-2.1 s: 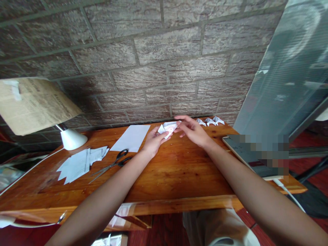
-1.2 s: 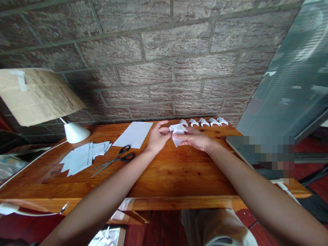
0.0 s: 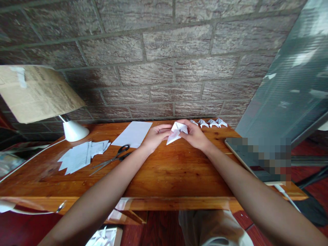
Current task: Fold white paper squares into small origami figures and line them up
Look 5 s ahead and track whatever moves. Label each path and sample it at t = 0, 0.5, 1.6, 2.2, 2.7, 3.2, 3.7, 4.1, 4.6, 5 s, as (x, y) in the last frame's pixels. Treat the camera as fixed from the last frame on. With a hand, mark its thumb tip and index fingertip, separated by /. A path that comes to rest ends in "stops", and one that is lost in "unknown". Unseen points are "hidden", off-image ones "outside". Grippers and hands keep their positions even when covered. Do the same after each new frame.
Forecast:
white folded origami paper: (177, 132) (178, 130) (169, 126) (170, 130) (170, 131) stops
left hand: (174, 132)/(173, 126) (173, 131)/(173, 124) (170, 125)/(171, 123) (173, 128)/(173, 128) stops
right hand: (175, 132)/(175, 125) (177, 131)/(176, 118) (173, 129)/(172, 127) (174, 128)/(174, 128) (175, 128)/(173, 127) (176, 127)/(173, 127) (174, 131)/(172, 130) (175, 132)/(174, 131) (174, 133)/(175, 132) (174, 135)/(173, 133)

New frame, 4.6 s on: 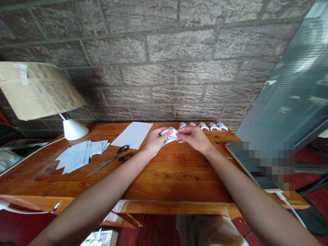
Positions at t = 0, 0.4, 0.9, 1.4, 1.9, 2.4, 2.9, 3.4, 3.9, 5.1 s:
white folded origami paper: (170, 135) (171, 136) (170, 135) (171, 135) (172, 135) (171, 135) (175, 137) (179, 136) (178, 137) (173, 127)
left hand: (173, 131)/(173, 130) (173, 130)/(173, 130) (173, 130)/(172, 129) (174, 135)/(173, 130) (173, 137)/(173, 131) (173, 135)/(173, 132) (177, 133)/(176, 128) (176, 132)/(176, 131) (178, 135)/(175, 130) (174, 130)/(171, 128)
right hand: (175, 136)/(175, 134) (174, 137)/(173, 135) (175, 135)/(175, 136) (176, 134)/(176, 135) (177, 133)/(177, 134) (175, 134)/(176, 134) (179, 132)/(176, 131) (178, 129)/(179, 124) (176, 128)/(177, 124) (171, 134)/(173, 133)

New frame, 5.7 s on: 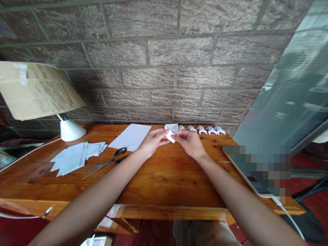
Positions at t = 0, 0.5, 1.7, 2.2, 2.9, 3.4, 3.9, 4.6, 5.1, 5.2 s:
left hand: (170, 130)/(170, 131) (170, 131)/(169, 132) (168, 129)/(168, 128) (166, 128)/(167, 126) stops

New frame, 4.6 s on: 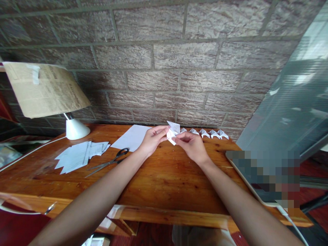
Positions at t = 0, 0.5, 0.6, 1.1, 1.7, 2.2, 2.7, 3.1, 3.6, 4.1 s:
white folded origami paper: (173, 132) (173, 132) (172, 132) (172, 132) (172, 133) (172, 132) (174, 135) (174, 140) (175, 141) (175, 145)
left hand: (169, 129)/(169, 127) (169, 130)/(169, 128) (169, 130)/(169, 128) (169, 130)/(169, 129) (168, 129)/(168, 129) (168, 128)/(168, 129) (172, 133)/(172, 128) (174, 136)/(173, 132) (174, 135)/(175, 135) (175, 138)/(176, 138)
right hand: (173, 138)/(174, 140) (173, 138)/(173, 138) (173, 137)/(173, 137) (173, 137)/(173, 139) (172, 138)/(174, 141) (172, 138)/(174, 140) (176, 137)/(180, 122) (179, 132)/(175, 135) (180, 131)/(176, 134) (177, 135)/(176, 138)

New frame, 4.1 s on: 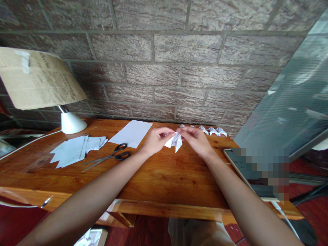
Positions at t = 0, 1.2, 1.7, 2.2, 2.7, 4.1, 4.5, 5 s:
left hand: (175, 134)/(176, 134) (172, 127)/(173, 131) (168, 124)/(171, 126) (176, 135)/(175, 132) (172, 128)/(175, 127) (173, 128)/(176, 126) (170, 127)/(175, 125) (174, 131)/(176, 127)

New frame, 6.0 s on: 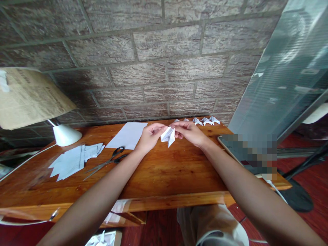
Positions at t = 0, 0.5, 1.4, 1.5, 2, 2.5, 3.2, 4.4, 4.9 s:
white folded origami paper: (169, 135) (167, 134) (167, 138) (167, 137) (167, 135) (167, 133) (165, 135) (169, 128) (168, 133)

